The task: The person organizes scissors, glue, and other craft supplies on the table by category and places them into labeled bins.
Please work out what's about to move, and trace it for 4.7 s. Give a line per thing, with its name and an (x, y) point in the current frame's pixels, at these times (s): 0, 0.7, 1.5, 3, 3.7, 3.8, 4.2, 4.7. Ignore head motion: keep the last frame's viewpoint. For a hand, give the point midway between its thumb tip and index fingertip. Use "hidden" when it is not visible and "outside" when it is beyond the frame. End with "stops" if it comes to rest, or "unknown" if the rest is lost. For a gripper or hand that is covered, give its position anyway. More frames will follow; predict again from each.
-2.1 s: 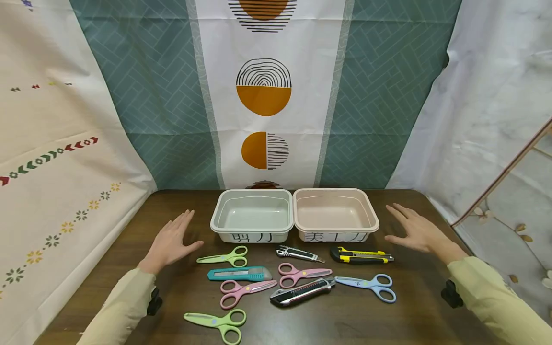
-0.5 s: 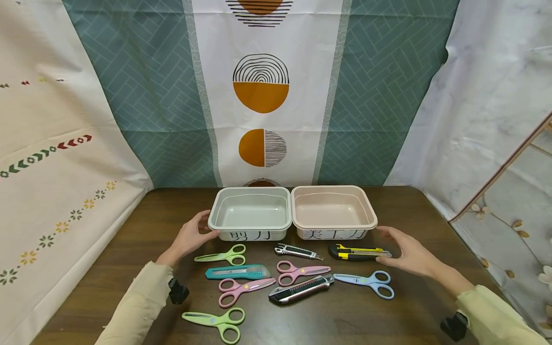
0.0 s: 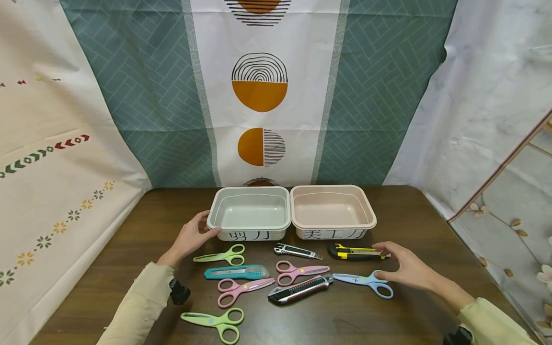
light blue scissors: (367, 281) (367, 281) (366, 280) (341, 251) (312, 222) (307, 218) (294, 213) (282, 209)
right hand: (371, 261) (371, 283) (375, 286) (351, 255) (323, 224) (318, 221) (305, 215) (290, 211)

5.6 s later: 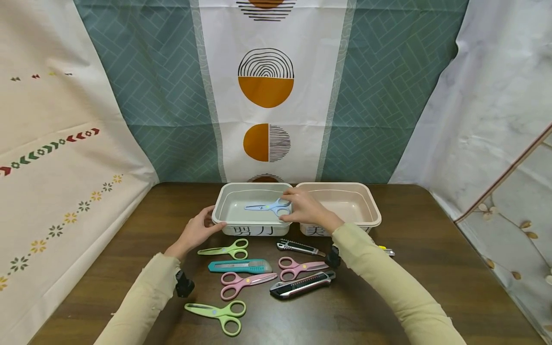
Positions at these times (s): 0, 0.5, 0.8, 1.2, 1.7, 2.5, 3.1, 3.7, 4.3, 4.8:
light blue scissors: (270, 207) (273, 207) (274, 210) (272, 210) (267, 210) (264, 219) stops
right hand: (277, 208) (277, 206) (276, 208) (274, 208) (270, 208) (269, 206) (278, 211) (290, 222) (305, 240) (312, 256)

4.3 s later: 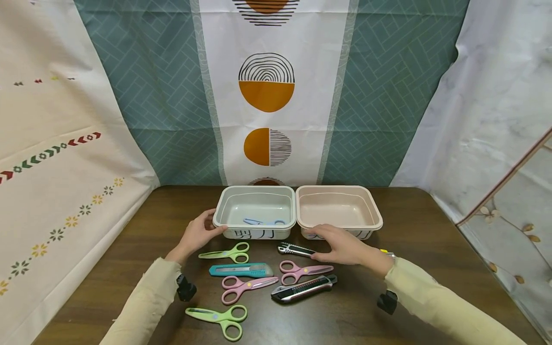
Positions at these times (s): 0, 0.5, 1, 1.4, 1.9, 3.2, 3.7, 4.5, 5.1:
pink scissors: (303, 271) (303, 271) (303, 271) (303, 271) (303, 271) (306, 267) (305, 265) (297, 242) (285, 230)
right hand: (305, 245) (313, 262) (314, 266) (315, 267) (317, 270) (319, 268) (318, 264) (313, 243) (303, 230)

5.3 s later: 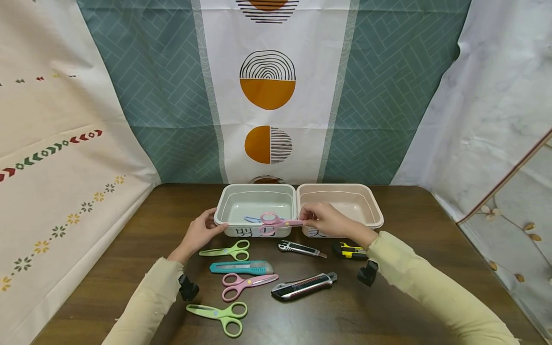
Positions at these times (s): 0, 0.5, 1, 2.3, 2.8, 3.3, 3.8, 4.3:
pink scissors: (281, 223) (270, 216) (265, 211) (256, 214) (256, 212) (260, 214) (258, 220) (258, 219)
right hand: (300, 224) (288, 217) (281, 212) (270, 214) (268, 211) (273, 213) (270, 218) (269, 217)

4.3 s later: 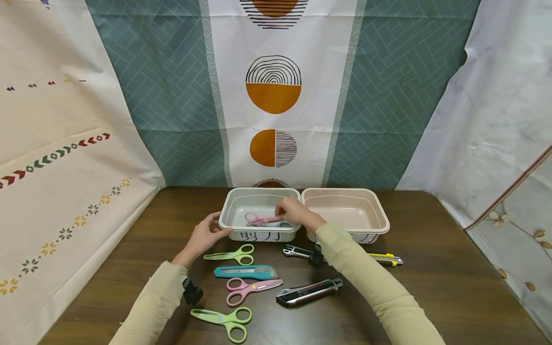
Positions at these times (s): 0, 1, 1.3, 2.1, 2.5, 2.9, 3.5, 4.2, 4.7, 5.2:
right hand: (275, 219) (274, 214) (278, 215) (274, 243) (262, 263) (256, 282) (260, 288) (268, 283) (271, 284) (273, 284)

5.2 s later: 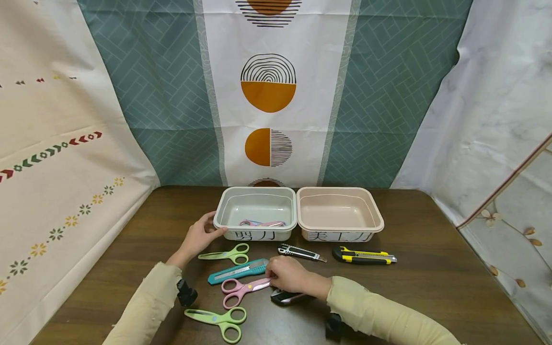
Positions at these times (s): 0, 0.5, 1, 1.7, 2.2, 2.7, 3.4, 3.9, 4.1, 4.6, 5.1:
pink scissors: (248, 287) (249, 286) (249, 283) (261, 256) (264, 231) (263, 218) (261, 205) (259, 204) (261, 206) (261, 212) (261, 213)
right hand: (268, 283) (269, 284) (270, 280) (282, 253) (285, 231) (284, 218) (280, 205) (275, 204) (277, 204) (276, 208) (276, 209)

